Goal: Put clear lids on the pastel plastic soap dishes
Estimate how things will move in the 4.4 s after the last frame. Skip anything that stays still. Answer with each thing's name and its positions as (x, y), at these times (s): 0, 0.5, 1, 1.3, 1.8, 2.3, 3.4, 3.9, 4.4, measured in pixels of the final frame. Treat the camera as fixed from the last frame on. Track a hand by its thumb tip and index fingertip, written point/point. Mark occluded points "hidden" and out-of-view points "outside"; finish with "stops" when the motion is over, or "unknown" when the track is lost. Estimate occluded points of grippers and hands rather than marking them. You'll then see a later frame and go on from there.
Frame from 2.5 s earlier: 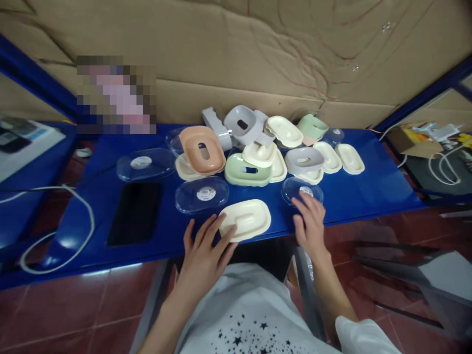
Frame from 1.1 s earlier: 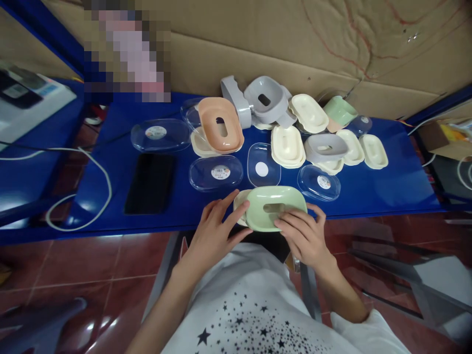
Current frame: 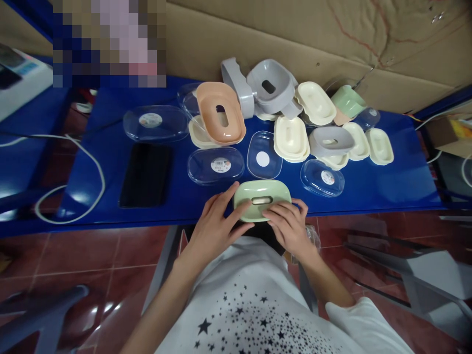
green slotted soap dish: (262, 200) (258, 198) (254, 199) (256, 197) (253, 202) (249, 198) (244, 196) (243, 198) (203, 177)
clear lid with sticker: (215, 165) (218, 164) (229, 176) (256, 195) (254, 201) (253, 196) (283, 192) (246, 197) (204, 174)
left hand: (247, 221)/(251, 203) (218, 196)/(221, 171) (221, 205)/(223, 192) (250, 220)/(255, 212) (251, 224)/(253, 216) (243, 223)/(236, 192) (235, 218)/(230, 193) (235, 221)/(228, 186) (206, 200)/(180, 167)
right hand: (269, 220)/(257, 212) (267, 218)/(254, 212) (265, 219)/(290, 204) (271, 217)/(274, 198) (271, 218)/(268, 205) (268, 218)/(259, 206) (297, 216)/(295, 195) (259, 218)/(246, 207) (273, 194)/(268, 171)

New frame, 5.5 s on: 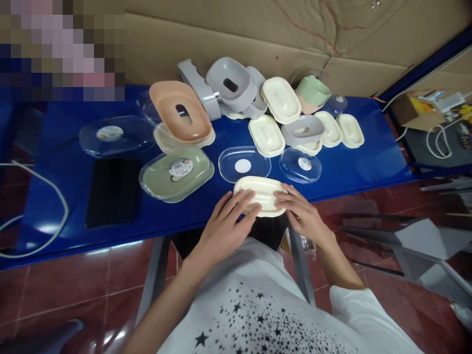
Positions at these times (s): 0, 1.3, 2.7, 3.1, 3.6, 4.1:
grey slotted soap dish: (303, 130) (241, 199) (239, 199) (232, 197) stops
clear lid with sticker: (244, 163) (244, 163) (244, 163) (240, 159) (236, 157) (242, 188)
left hand: (248, 218)/(260, 208) (225, 222)/(226, 204) (229, 221)/(228, 206) (222, 218)/(219, 206) (222, 219)/(217, 207) (228, 220)/(205, 191)
right hand: (290, 210)/(275, 209) (240, 225)/(216, 216) (259, 202)/(249, 183) (257, 172)/(243, 163) (255, 164)/(231, 161) (269, 172)/(263, 160)

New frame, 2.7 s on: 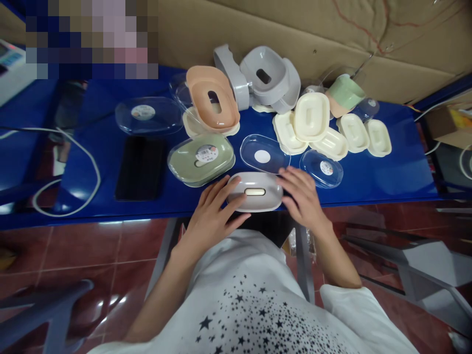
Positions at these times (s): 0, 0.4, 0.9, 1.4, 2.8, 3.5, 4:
grey slotted soap dish: (254, 192) (246, 190) (243, 191) (247, 192) (252, 148) stops
clear lid with sticker: (265, 154) (262, 152) (256, 150) (259, 183) (257, 141) stops
cream soap dish base: (312, 116) (312, 116) (312, 116) (312, 116) (312, 113) (250, 190) (248, 189)
left hand: (244, 212)/(246, 197) (238, 208)/(238, 195) (238, 209)/(236, 196) (244, 210)/(230, 179) (239, 202)/(239, 183) (244, 213)/(252, 199) (244, 210)/(250, 198)
right hand: (276, 197)/(270, 178) (279, 167)/(266, 156) (278, 159)/(255, 153) (294, 169)/(288, 156) (302, 137)/(309, 124) (273, 197)/(260, 190) (233, 108)/(235, 114)

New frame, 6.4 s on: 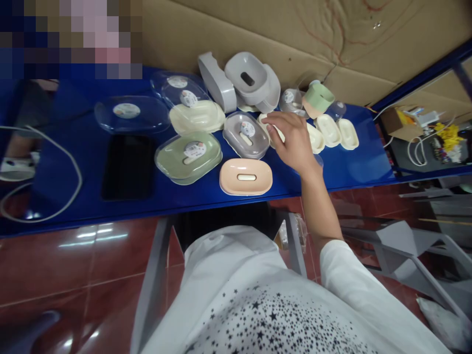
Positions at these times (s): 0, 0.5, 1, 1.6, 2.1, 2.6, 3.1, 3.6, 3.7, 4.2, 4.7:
peach slotted soap dish: (246, 177) (246, 177) (246, 177) (242, 180) (245, 183) (251, 178) (264, 179) (245, 161) (252, 157) stops
clear lid with sticker: (184, 96) (177, 95) (235, 134) (245, 176) (249, 181) (254, 174) (265, 175) (244, 158) (248, 155) stops
clear lid with sticker: (132, 113) (132, 113) (132, 113) (132, 113) (132, 113) (132, 113) (135, 113) (103, 81) (124, 96) (234, 169) (244, 179)
right hand: (268, 128)/(259, 122) (171, 115)/(177, 84) (240, 168)/(229, 121) (246, 202)/(232, 186) (246, 204)/(232, 189) (254, 196)/(249, 179) (267, 198)/(265, 182) (252, 190)/(253, 163) (274, 176)/(279, 151) (312, 161)/(307, 146) (269, 110)/(268, 87)

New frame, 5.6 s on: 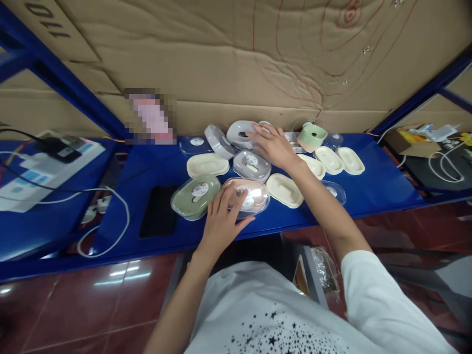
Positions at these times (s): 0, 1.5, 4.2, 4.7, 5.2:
clear lid with sticker: (244, 198) (290, 206) (246, 218) (277, 215) (235, 212)
grey slotted soap dish: (243, 134) (291, 208) (248, 220) (279, 218) (236, 215)
left hand: (251, 215)/(247, 192) (293, 225)/(289, 201) (254, 239)/(247, 226) (285, 236)/(280, 223) (249, 227)/(238, 216)
right hand: (257, 146)/(247, 137) (303, 227)/(314, 202) unknown

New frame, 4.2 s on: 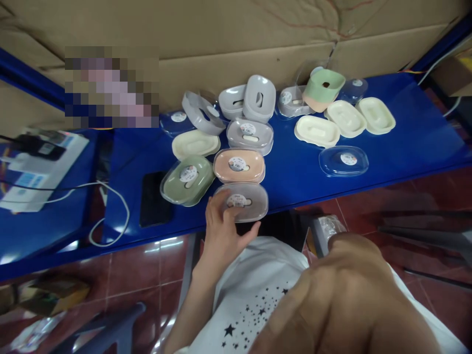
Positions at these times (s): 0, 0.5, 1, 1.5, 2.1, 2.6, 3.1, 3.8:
clear lid with sticker: (242, 201) (278, 194) (229, 195) (231, 192) (231, 180) stops
grey slotted soap dish: (243, 204) (279, 197) (231, 198) (232, 195) (232, 183) stops
grey slotted soap dish: (260, 97) (260, 97) (260, 97) (260, 97) (319, 106) (319, 122) (317, 124) (289, 183)
clear lid with sticker: (344, 160) (344, 160) (344, 160) (344, 160) (344, 160) (344, 160) (344, 160) (338, 173)
left hand: (253, 221)/(242, 210) (288, 216)/(280, 203) (247, 210)/(231, 199) (241, 208)/(233, 194) (241, 198)/(237, 182) (242, 200)/(237, 186) (242, 199)/(238, 185) (281, 203)/(294, 193)

